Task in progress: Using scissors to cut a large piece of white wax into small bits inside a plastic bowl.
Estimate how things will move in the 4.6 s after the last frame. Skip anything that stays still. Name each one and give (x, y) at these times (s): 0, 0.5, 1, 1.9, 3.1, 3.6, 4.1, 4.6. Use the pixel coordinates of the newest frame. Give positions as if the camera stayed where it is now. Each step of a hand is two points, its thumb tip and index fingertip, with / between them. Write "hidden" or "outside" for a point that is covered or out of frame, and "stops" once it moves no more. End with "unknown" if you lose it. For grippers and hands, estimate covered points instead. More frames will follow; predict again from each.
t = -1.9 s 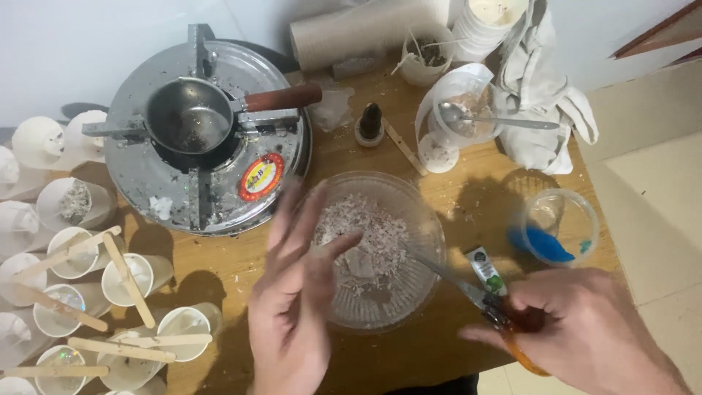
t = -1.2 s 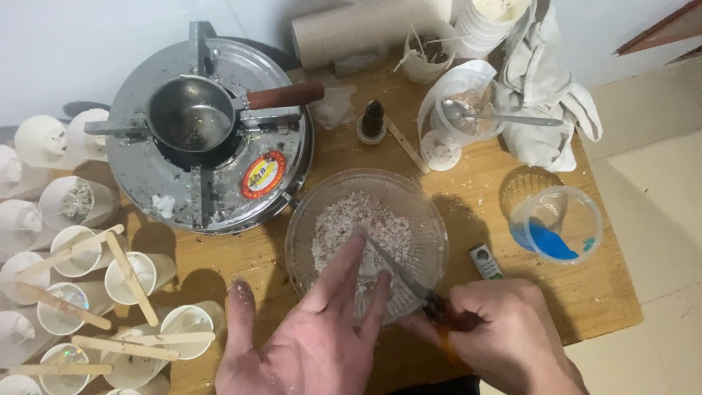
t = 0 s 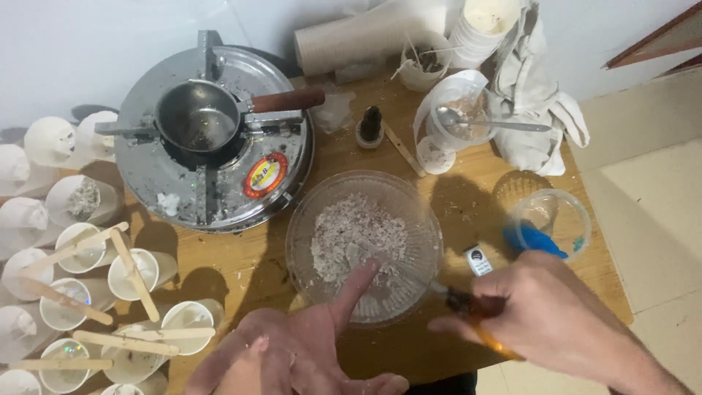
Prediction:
orange-handled scissors: (452, 297) (457, 308) (462, 306) (473, 310) (461, 285) (508, 246) (452, 186) (454, 188)
left hand: (370, 235)/(480, 306) (378, 274)/outside (377, 268)/(442, 388) (376, 263)/(452, 375) (364, 279)/(443, 240) (330, 239)/(348, 212) (365, 269)/(356, 269) (356, 261)/(338, 259)
right hand: (437, 341)/(490, 340) (450, 350)/(520, 338) (448, 346)/(527, 330) (468, 351)/(549, 325) (493, 290)/(514, 299) (482, 283)/(549, 289) (422, 214)/(484, 219) (417, 213)/(483, 224)

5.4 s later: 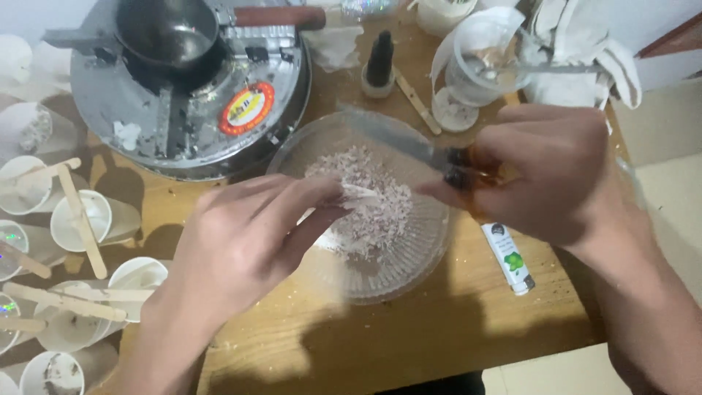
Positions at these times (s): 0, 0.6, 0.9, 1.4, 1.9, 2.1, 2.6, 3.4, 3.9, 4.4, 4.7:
orange-handled scissors: (444, 161) (454, 242) (437, 254) (431, 262) (424, 262) (424, 258) (425, 267) (421, 252) stops
left hand: (344, 204)/(331, 194) (349, 211)/(341, 196) (353, 224)/(345, 203) (348, 219)/(337, 203) (342, 212)/(336, 196) (347, 219)/(340, 206) (345, 208)/(335, 196) (346, 213)/(344, 203) (343, 210)/(337, 201) (342, 208)/(333, 203) (346, 214)/(337, 204)
right hand: (421, 193)/(467, 176) (422, 302)/(474, 269) (402, 321)/(474, 301) (394, 320)/(484, 318) (388, 317)/(463, 309) (386, 314)/(465, 305) (388, 314)/(466, 320) (385, 304)/(458, 279) (395, 298)/(471, 300) (381, 310)/(465, 306) (394, 300)/(471, 306)

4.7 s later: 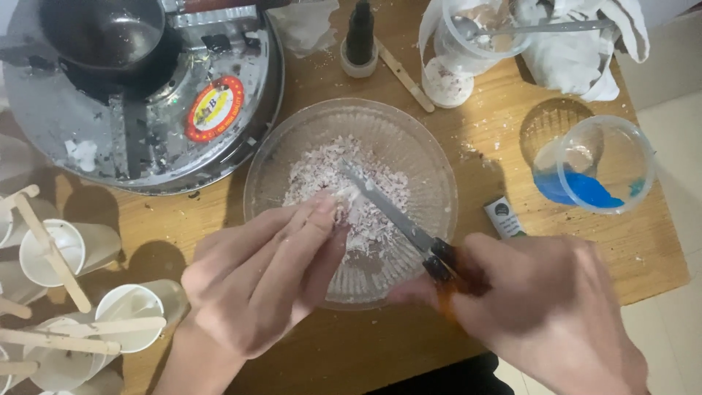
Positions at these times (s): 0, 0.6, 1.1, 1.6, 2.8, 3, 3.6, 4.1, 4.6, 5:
orange-handled scissors: (428, 247) (423, 251) (422, 249) (422, 250) (427, 250) (427, 248) (423, 254) (423, 298) (416, 308) (417, 303)
piece of white wax: (344, 197) (348, 194) (332, 184) (342, 191) (340, 194) (339, 189) (341, 195) (342, 230) (325, 242) (334, 239)
left hand: (340, 222)/(329, 213) (335, 215)/(327, 209) (318, 204)/(306, 200) (333, 213)/(322, 206) (335, 213)/(326, 208) (329, 213)/(320, 208) (333, 214)/(326, 208) (331, 257)/(319, 239) (307, 270)/(298, 243) (324, 273)/(311, 248)
right hand: (401, 296)/(482, 295) (394, 307)/(470, 303) (391, 308)/(472, 301) (397, 309)/(473, 301) (403, 303)/(473, 305) (389, 312)/(484, 308) (389, 300)/(476, 316) (388, 371)/(485, 348) (389, 378)/(465, 362) (389, 376)/(476, 348)

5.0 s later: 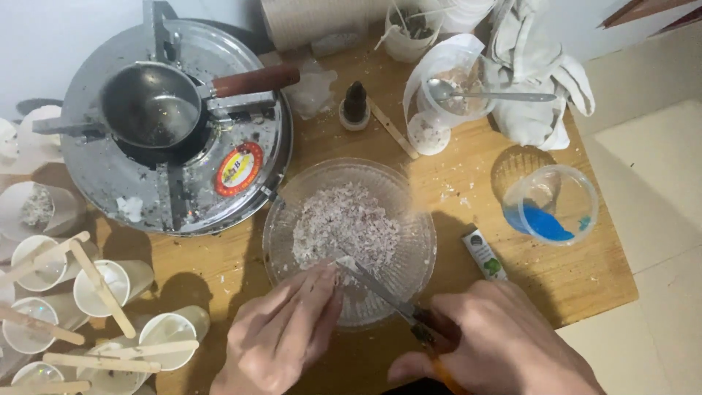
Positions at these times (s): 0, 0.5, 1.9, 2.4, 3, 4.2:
orange-handled scissors: (410, 314) (407, 303) (414, 305) (426, 290) (399, 251) (413, 312)
piece of white wax: (343, 267) (332, 262) (327, 262) (329, 266) (350, 288) (323, 268)
left hand: (336, 293)/(327, 274) (319, 289)/(314, 271) (324, 276)/(319, 268) (316, 281)/(320, 274) (342, 334)/(333, 288) (347, 286)/(286, 265)
right hand: (388, 374)/(457, 350) (386, 362)/(442, 346) (396, 360)/(455, 340) (415, 344)/(455, 343) (365, 288)/(387, 300) (400, 346)/(461, 345)

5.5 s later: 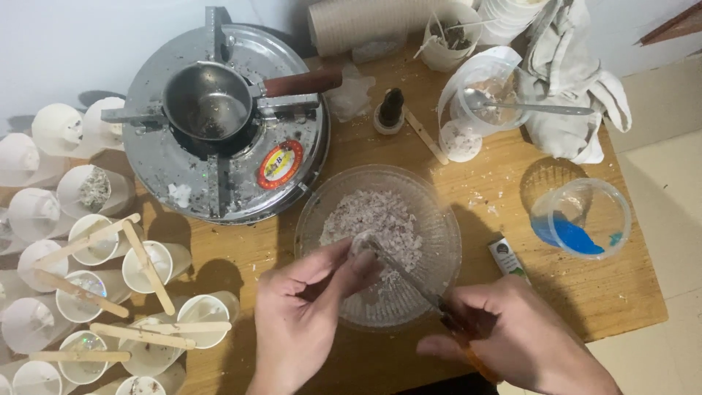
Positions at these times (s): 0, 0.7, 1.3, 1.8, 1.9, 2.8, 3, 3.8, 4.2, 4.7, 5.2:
orange-handled scissors: (441, 305) (430, 292) (434, 293) (438, 296) (437, 298) (443, 296) (444, 295) (446, 292) (444, 286) (455, 265) (445, 275)
piece of white wax: (364, 244) (367, 243) (363, 244) (361, 248) (359, 247) (357, 248) (359, 250) (364, 245) (372, 243) (384, 229) (385, 243)
left hand: (366, 261)/(371, 251) (358, 253)/(378, 263) (359, 261)/(372, 250) (354, 254)/(380, 267) (353, 254)/(377, 270) (348, 255)/(370, 262) (348, 257)/(370, 268) (359, 254)/(379, 254) (368, 262)/(377, 241) (385, 248)/(380, 228) (386, 262)/(392, 246)
right hand: (418, 348)/(485, 336) (412, 328)/(476, 328) (423, 321)/(489, 326) (430, 342)/(495, 332) (423, 349)/(490, 331) (426, 345)/(503, 333) (435, 333)/(502, 334) (437, 327)/(491, 324) (427, 337)/(488, 325) (435, 302)/(492, 298) (431, 315)/(483, 301)

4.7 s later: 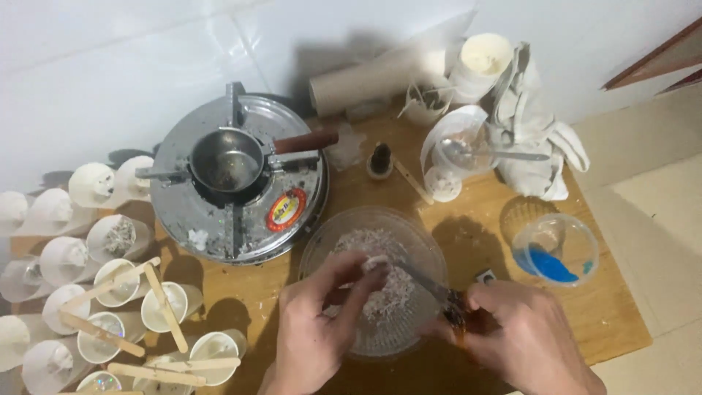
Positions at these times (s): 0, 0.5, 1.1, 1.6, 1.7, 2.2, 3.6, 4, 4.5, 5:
orange-handled scissors: (444, 296) (436, 306) (431, 316) (426, 333) (425, 339) (419, 346) (420, 341) (422, 344) (416, 338) (415, 340)
piece of white wax: (376, 264) (378, 277) (371, 276) (367, 281) (366, 281) (366, 283) (365, 282) (366, 280) (367, 279) (362, 276)
left hand: (378, 281)/(373, 264) (379, 294)/(384, 279) (376, 288)/(383, 300) (370, 296)/(376, 304) (370, 295)/(376, 307) (368, 295)/(374, 306) (368, 294)/(381, 289) (366, 293)/(378, 296) (367, 293)/(381, 289) (364, 291)/(381, 286)
right hand: (428, 332)/(479, 326) (425, 346)/(472, 330) (419, 347)/(462, 347) (413, 369)/(455, 371) (410, 370)/(445, 373) (395, 394)/(453, 391) (402, 376)/(449, 379) (401, 394)/(463, 382) (396, 381)/(449, 371) (395, 383)/(440, 374)

